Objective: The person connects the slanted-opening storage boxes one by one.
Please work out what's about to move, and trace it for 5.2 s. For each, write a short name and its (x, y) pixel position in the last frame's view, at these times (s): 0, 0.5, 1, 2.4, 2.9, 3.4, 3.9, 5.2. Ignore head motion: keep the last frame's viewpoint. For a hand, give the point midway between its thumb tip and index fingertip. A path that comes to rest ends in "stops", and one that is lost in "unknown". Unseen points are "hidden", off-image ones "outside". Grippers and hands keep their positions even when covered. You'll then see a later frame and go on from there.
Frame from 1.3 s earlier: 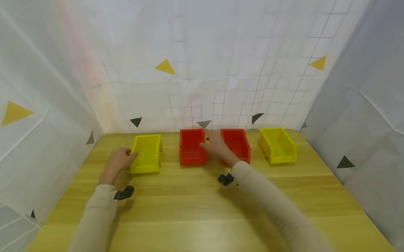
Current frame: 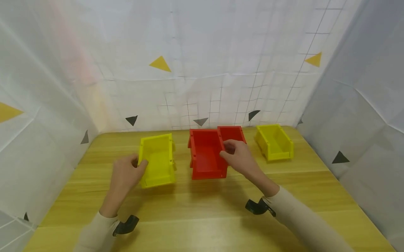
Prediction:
yellow plastic storage bin: (157, 161) (176, 176) (185, 186) (187, 188) (188, 190) stops
red plastic storage bin: (208, 154) (221, 170) (226, 180) (229, 182) (229, 179) (227, 181) (226, 183) (225, 185)
left hand: (145, 167) (164, 180) (174, 188) (181, 173) (182, 174) stops
right hand: (224, 149) (238, 165) (242, 174) (243, 166) (244, 163) (241, 164) (241, 166) (222, 175)

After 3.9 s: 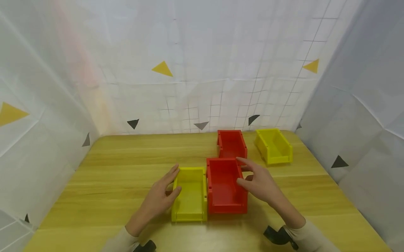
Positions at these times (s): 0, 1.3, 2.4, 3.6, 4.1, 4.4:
right hand: (241, 169) (222, 178) (211, 180) stops

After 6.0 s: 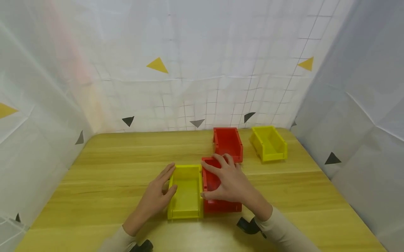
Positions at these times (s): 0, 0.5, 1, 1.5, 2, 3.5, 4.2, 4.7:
yellow plastic storage bin: (186, 192) (186, 192) (186, 192) (186, 192) (186, 191) (185, 192) (179, 192) (172, 191)
red plastic storage bin: (220, 185) (220, 185) (220, 185) (220, 185) (220, 186) (219, 191) (214, 191) (207, 190)
left hand: (180, 176) (180, 176) (180, 176) (180, 175) (180, 176) (178, 176) (172, 175) (167, 174)
right hand: (206, 178) (206, 179) (206, 179) (206, 179) (206, 180) (204, 186) (201, 182) (223, 146)

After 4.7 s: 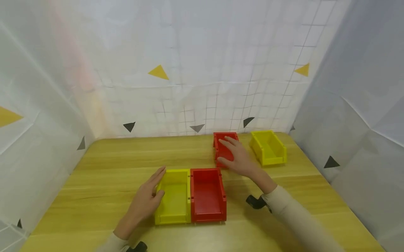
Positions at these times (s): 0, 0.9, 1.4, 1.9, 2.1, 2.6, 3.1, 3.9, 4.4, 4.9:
red plastic storage bin: (208, 195) (208, 195) (208, 195) (208, 195) (208, 195) (205, 194) (202, 191) stops
red plastic storage bin: (225, 149) (225, 149) (228, 150) (229, 149) (230, 148) (234, 146) (235, 144) (235, 146) (237, 150) (240, 155)
right hand: (223, 151) (241, 137) (239, 140) (241, 139) (243, 139) (246, 136) (247, 133) (247, 134) (248, 136) (251, 142)

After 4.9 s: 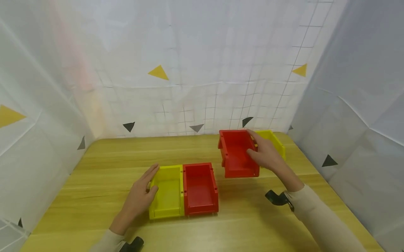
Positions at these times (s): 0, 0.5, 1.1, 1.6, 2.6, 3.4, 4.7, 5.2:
red plastic storage bin: (239, 153) (239, 160) (236, 167) (236, 171) (234, 176) stops
right hand: (250, 141) (250, 146) (248, 153) (247, 157) (246, 161) stops

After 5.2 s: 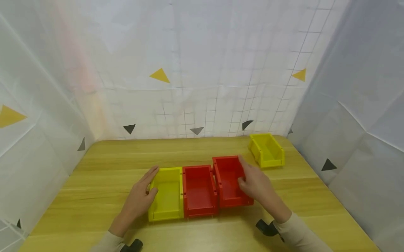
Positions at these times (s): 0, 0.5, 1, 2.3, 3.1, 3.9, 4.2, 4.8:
right hand: (244, 167) (220, 172) (218, 175) (218, 176) (216, 180) stops

